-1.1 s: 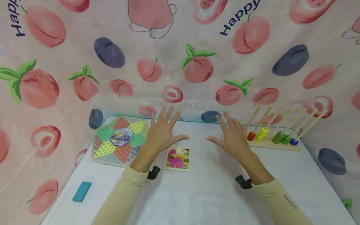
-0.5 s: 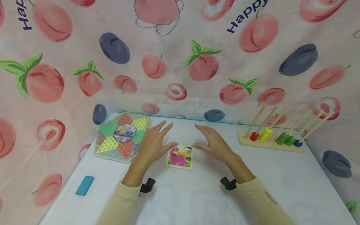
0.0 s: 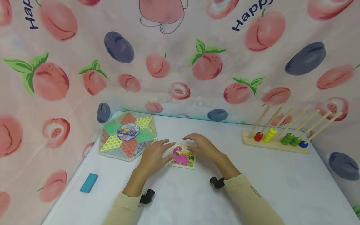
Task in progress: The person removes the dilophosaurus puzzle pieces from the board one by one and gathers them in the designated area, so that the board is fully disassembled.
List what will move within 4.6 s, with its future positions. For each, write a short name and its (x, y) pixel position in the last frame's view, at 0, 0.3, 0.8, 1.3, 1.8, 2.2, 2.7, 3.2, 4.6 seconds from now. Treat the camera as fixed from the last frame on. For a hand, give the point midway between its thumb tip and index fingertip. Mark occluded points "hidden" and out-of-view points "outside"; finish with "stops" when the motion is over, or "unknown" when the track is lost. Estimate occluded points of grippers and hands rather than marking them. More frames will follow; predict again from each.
puzzle piece with pink dinosaur head: (178, 149) (178, 149) (178, 149) (178, 149) (178, 149) (178, 149) (178, 149) (180, 148) (194, 137)
left hand: (175, 149) (176, 156) (177, 159) (179, 161) stops
right hand: (186, 144) (181, 145) (179, 147) (180, 148) (181, 147) (181, 147) (181, 147) (181, 148) (192, 138)

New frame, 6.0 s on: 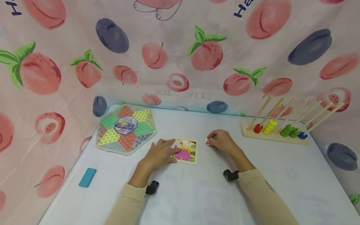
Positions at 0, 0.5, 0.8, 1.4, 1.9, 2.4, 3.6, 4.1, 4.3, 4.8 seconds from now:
right hand: (208, 141) (208, 141) (209, 140) (209, 139) (207, 136) (191, 142) (183, 145) stops

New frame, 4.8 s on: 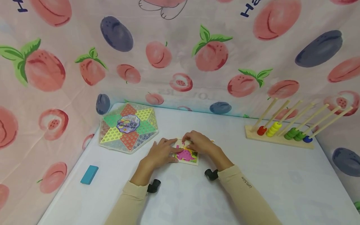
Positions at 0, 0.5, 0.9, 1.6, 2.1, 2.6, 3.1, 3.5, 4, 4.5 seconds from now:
pale puzzle piece with pink tab: (187, 143) (187, 143) (187, 142) (188, 142) (188, 142) (197, 134) (216, 131) (224, 137) (221, 143) (220, 143)
right hand: (185, 145) (186, 143) (186, 144) (186, 144) (187, 142) (196, 135) (217, 132) (226, 138) (223, 143) (223, 143)

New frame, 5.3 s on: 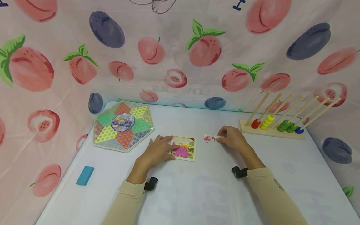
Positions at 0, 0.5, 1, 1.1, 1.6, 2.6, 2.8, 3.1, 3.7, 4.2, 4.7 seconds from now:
puzzle piece with green foliage: (191, 141) (191, 141) (191, 141) (191, 141) (191, 141) (191, 141) (191, 141) (191, 141) (192, 141) (194, 138) (223, 130)
right hand: (218, 137) (207, 134) (191, 144) (189, 145) (189, 146) (190, 145) (190, 145) (189, 145) (189, 145) (192, 141) (221, 129)

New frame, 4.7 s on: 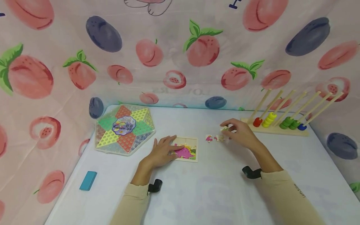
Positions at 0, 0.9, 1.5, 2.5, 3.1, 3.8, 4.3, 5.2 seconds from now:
puzzle piece with green foliage: (224, 130) (232, 139) stops
left hand: (182, 151) (181, 151) (181, 151) (177, 149) (177, 147) (177, 147) stops
right hand: (222, 129) (233, 138) (232, 138) (233, 138) (225, 132) (186, 141) (180, 147) (180, 148)

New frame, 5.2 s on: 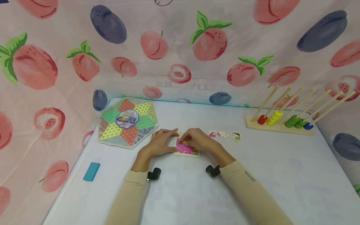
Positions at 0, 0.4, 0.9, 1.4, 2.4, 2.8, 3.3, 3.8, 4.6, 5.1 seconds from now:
puzzle piece with pink dinosaur neck: (180, 142) (180, 142) (182, 139) (207, 134) (210, 144) (210, 144) (210, 145) (211, 146) hidden hidden
right hand: (183, 143) (183, 144) (185, 141) (209, 136) (213, 144) (213, 145) (214, 143) (210, 140) (190, 142) (187, 144)

